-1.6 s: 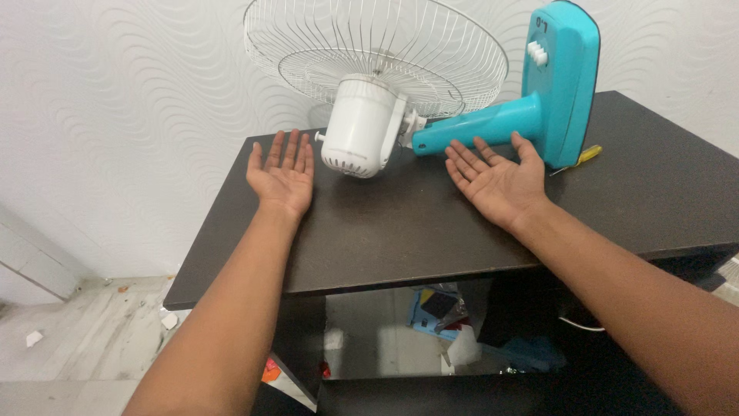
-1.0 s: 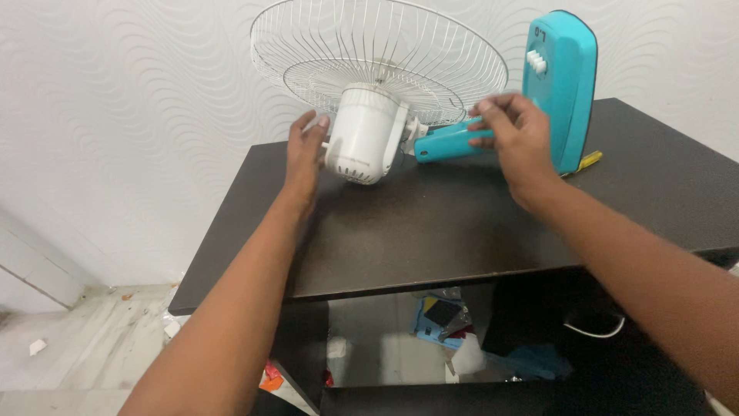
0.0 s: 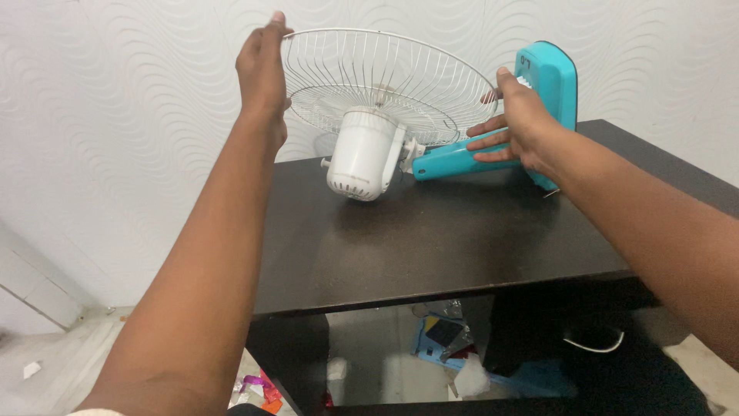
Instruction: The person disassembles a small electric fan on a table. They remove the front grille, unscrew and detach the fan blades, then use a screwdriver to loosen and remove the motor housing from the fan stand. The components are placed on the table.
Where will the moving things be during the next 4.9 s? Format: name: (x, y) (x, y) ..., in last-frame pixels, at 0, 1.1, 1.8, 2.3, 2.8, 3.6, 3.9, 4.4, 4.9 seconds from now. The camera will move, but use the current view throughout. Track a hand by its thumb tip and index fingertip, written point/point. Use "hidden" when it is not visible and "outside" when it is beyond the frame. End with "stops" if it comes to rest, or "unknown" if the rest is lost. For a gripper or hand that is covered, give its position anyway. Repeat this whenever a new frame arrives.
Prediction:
teal table fan with white wire grille: (412, 150) (394, 150) (395, 138) (395, 123) (391, 128) (392, 131) (392, 135) (395, 141) (400, 141)
translucent three-blade fan propeller: (381, 98) (350, 95) (352, 123) (336, 120) (335, 129) (351, 119) (351, 122) (353, 131) (364, 126)
round white blade cap: hidden (354, 80) (353, 106) (336, 104) (333, 115) (350, 104) (350, 106) (355, 116) (368, 110)
left hand: (279, 19)/(292, 37) (264, 111)/(227, 68) (266, 198)/(238, 171) (242, 173)/(247, 191) (244, 188)/(254, 203) (259, 182)/(258, 166) (255, 181)/(255, 167) (251, 183)/(249, 167) (314, 163)/(308, 151)
right hand: (505, 75)/(490, 96) (471, 94)/(470, 101) (459, 168)/(466, 142) (447, 169)/(455, 142) (443, 170)/(448, 142) (460, 160)/(457, 132) (419, 160)/(408, 120) (376, 183)/(370, 122) (380, 179)/(381, 120)

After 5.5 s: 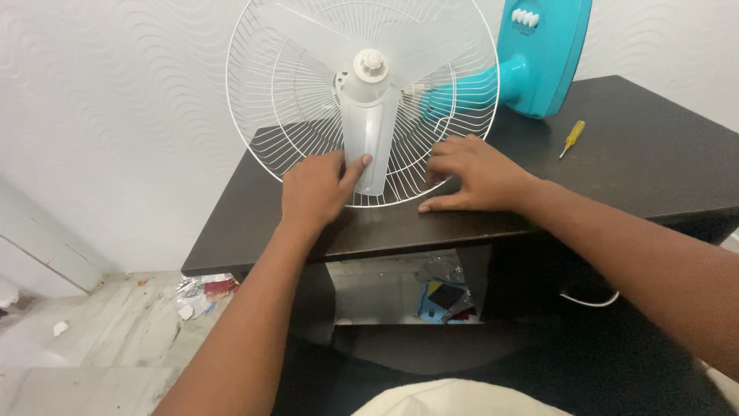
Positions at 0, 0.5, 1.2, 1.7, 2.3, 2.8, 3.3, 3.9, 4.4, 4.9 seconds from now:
teal table fan with white wire grille: (413, 104) (426, 129) (409, 121) (414, 135) (415, 130) stops
translucent three-blade fan propeller: (368, 83) (394, 92) (359, 94) (369, 90) (371, 94) (373, 89) (369, 91) (365, 89) (366, 93) (369, 97)
round white blade cap: (371, 64) (399, 72) (360, 75) (371, 71) (370, 74) (372, 71) (367, 73) (364, 72) (362, 76) (366, 78)
left hand: (367, 158)/(340, 181) (362, 106)/(333, 114) (355, 150)/(354, 151) (357, 90)/(345, 84) (358, 92)/(347, 85) (358, 92)/(347, 86) (357, 94)/(346, 88) (354, 94)/(343, 90) (355, 96)/(344, 92) (357, 100)/(344, 95)
right hand: (425, 214)/(437, 189) (417, 221)/(428, 217) (356, 95)/(364, 66) (363, 83)/(380, 66) (374, 86)/(376, 64) (371, 83)/(376, 56) (361, 80)/(382, 59) (355, 82)/(375, 58) (360, 88)/(374, 68) (370, 90)/(379, 63)

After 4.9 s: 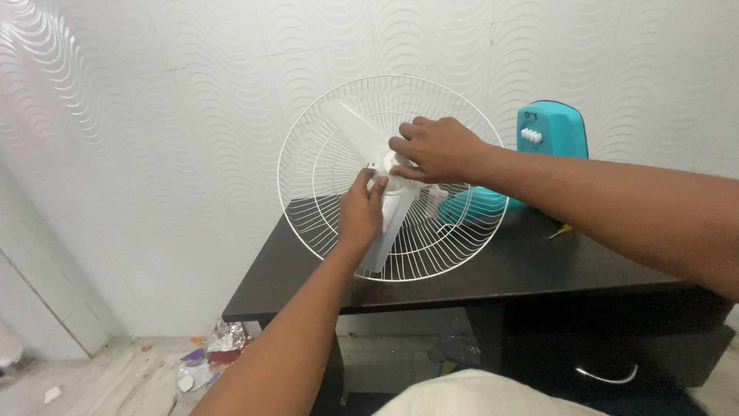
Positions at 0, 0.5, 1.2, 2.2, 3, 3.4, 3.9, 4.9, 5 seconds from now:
left hand: (386, 177)/(375, 174) (386, 174)/(376, 172) (410, 197)/(391, 138) (414, 200)/(382, 136) (422, 200)/(377, 149) (422, 201)/(385, 144) (421, 201)/(376, 147) (425, 199)/(384, 146) (421, 203)/(384, 150)
right hand: (398, 171)/(406, 152) (386, 159)/(413, 159) (391, 154)/(418, 161) (387, 149)/(414, 163) (389, 165)/(414, 160) (396, 182)/(406, 153) stops

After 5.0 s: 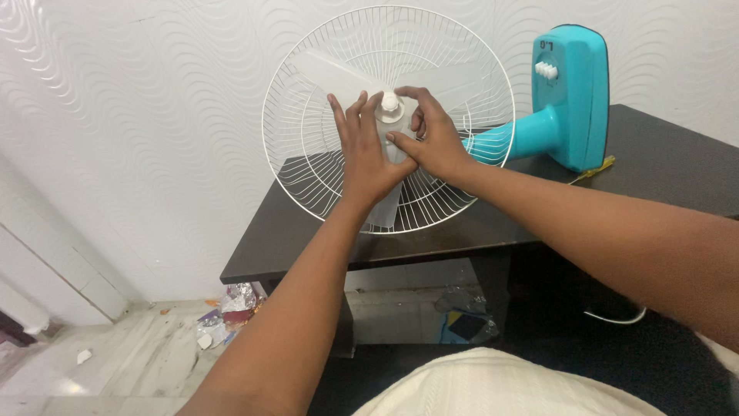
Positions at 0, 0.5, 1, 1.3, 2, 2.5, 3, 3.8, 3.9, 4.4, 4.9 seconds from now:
translucent three-blade fan propeller: (390, 120) (390, 122) (390, 122) (389, 120) (391, 114) (391, 110) (392, 111) (395, 109) (395, 109) (396, 107) (405, 86)
round white blade cap: (390, 105) (389, 108) (388, 106) (388, 103) (440, 93) (436, 112) (431, 131) hidden hidden hidden hidden
left hand: (419, 158)/(376, 100) (419, 158)/(366, 99) (420, 156)/(372, 102) (419, 153)/(379, 89) (414, 155)/(371, 81) (363, 111)/(321, 106) (387, 105)/(383, 113) (388, 103)/(380, 107) (389, 103)/(381, 107) (391, 100)/(383, 105) (366, 83)/(385, 98)
right hand: (393, 141)/(405, 100) (390, 140)/(407, 108) (390, 141)/(403, 100) (387, 134)/(399, 98) (435, 109)/(447, 82) (421, 92)/(429, 121) (405, 106)/(419, 122) (404, 104)/(429, 106) (404, 104)/(429, 106) (406, 102)/(434, 102) (419, 78)/(440, 84)

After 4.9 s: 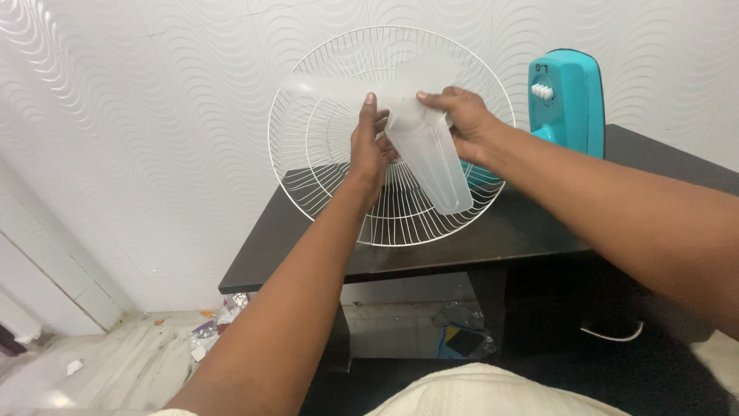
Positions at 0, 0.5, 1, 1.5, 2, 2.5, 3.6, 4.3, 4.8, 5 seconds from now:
teal table fan with white wire grille: (433, 170) (433, 170) (433, 170) (433, 168) (414, 169) (404, 167) stops
translucent three-blade fan propeller: (406, 104) (567, 32) outside (661, 141) (638, 141) (647, 146) (672, 186) stops
round white blade cap: hidden hidden hidden (681, 149) (649, 147) (668, 147) hidden (598, 176) (601, 164) (615, 157)
yellow screwdriver: (588, 192) (588, 192) (588, 192) (588, 192) (588, 192) (588, 192) (579, 185) (556, 161) (518, 171) (512, 172)
white grille lock nut: hidden (390, 136) (390, 136) (387, 139) (371, 138) (361, 138) stops
left hand: (370, 100)/(386, 115) (409, 131)/(400, 116) (467, 147)/(466, 131) (517, 163)/(525, 130) (498, 168)/(498, 144) (486, 192)/(495, 150) (526, 213)/(526, 195) (558, 183)/(551, 177) (529, 182)/(523, 186) (522, 187)/(518, 190)
right hand: (420, 96)/(439, 103) outside outside (668, 123)/(657, 120) (632, 124)/(622, 118) (655, 129)/(656, 135) (598, 187)/(590, 177) (556, 173)/(548, 168) (587, 156)/(567, 147) (603, 150)/(603, 145)

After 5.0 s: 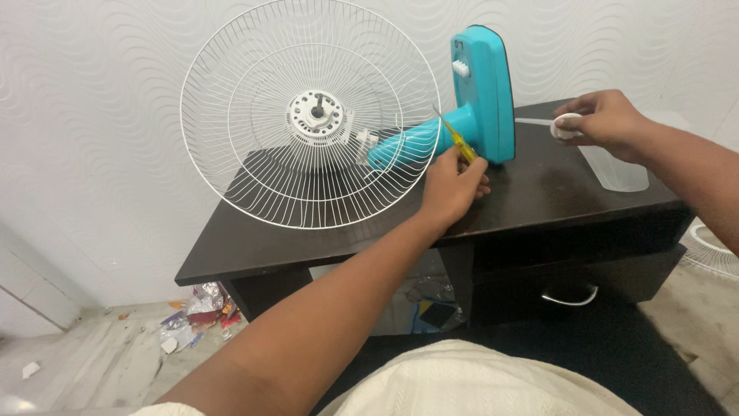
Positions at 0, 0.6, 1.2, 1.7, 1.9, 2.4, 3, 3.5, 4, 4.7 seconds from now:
round white blade cap: (567, 126) (547, 138) stops
yellow screwdriver: (458, 140) (465, 142) (461, 141) (397, 71) (368, 97) (344, 127) (349, 126) (349, 125) (350, 119) (349, 134)
white grille lock nut: (318, 114) (318, 114) (318, 114) (318, 114) (323, 114) (323, 113) (322, 112) (328, 113) (332, 109) (325, 118)
left hand: (482, 160)/(479, 164) (485, 165)/(481, 169) (485, 160)/(483, 163) (408, 119)/(395, 120) (339, 122)/(320, 106) (329, 127)/(312, 96) (338, 112)/(313, 100) (339, 114)/(324, 105) (339, 108)/(322, 102) (333, 144)/(310, 103)
right hand: (559, 121)/(560, 117) (547, 122)/(560, 122) (544, 112)/(543, 108) (378, 78)/(376, 96) (354, 102)/(355, 102) (339, 136)/(339, 110) (343, 132)/(347, 105) (346, 132)/(350, 110) (348, 132)/(352, 111) (337, 144)/(344, 117)

